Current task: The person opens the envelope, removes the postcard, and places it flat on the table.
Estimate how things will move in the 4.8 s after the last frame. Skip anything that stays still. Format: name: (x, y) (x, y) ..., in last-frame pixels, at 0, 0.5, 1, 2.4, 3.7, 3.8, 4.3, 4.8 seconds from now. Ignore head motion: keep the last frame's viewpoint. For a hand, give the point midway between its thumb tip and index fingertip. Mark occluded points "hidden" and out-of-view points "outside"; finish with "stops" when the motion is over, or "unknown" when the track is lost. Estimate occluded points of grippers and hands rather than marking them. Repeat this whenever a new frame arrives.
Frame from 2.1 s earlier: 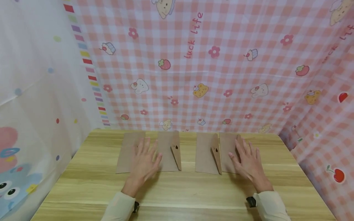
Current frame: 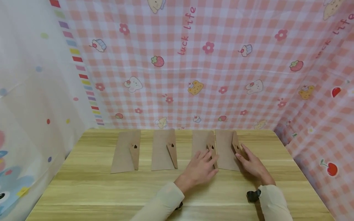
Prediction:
left hand: (216, 159) (226, 165) (229, 168) unknown
right hand: (235, 147) (235, 148) (234, 148) (234, 149) (240, 147) (241, 147) (242, 148) (244, 150)

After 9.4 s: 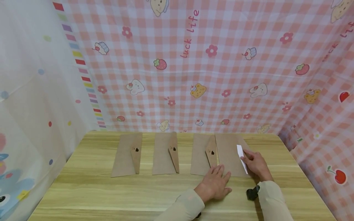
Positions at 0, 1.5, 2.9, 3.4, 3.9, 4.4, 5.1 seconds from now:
right hand: (239, 151) (241, 151) (245, 151) (245, 150) (245, 149) stops

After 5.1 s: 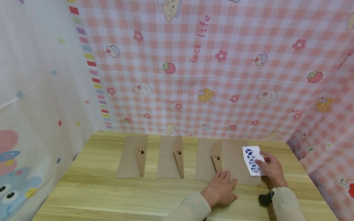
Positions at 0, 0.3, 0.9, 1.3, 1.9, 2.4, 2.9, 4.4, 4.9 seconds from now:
white postcard with blue print: (253, 161) (254, 161) (256, 162) (257, 162) (259, 162) (262, 162) (266, 164) (266, 172) (266, 177)
right hand: (254, 154) (255, 154) (257, 154) (260, 154) (263, 154) (266, 154) (270, 155) (267, 162) (265, 165)

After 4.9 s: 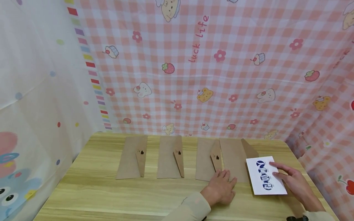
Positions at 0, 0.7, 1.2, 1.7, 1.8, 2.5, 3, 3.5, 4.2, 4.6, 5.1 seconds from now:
white postcard with blue print: (265, 176) (266, 183) (265, 191) (263, 197) (262, 198) (259, 203) stops
right hand: (264, 164) (263, 169) (260, 175) (259, 180) (259, 181) (259, 187) (259, 189) stops

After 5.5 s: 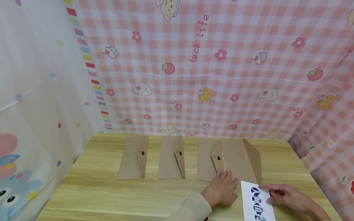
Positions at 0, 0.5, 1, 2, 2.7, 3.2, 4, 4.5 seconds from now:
left hand: (236, 184) (236, 184) (236, 182) (230, 175) (218, 171) (212, 171) (207, 170) (207, 171)
right hand: (259, 189) (259, 189) (259, 187) (251, 175) (234, 166) (227, 161) (219, 159) (215, 158)

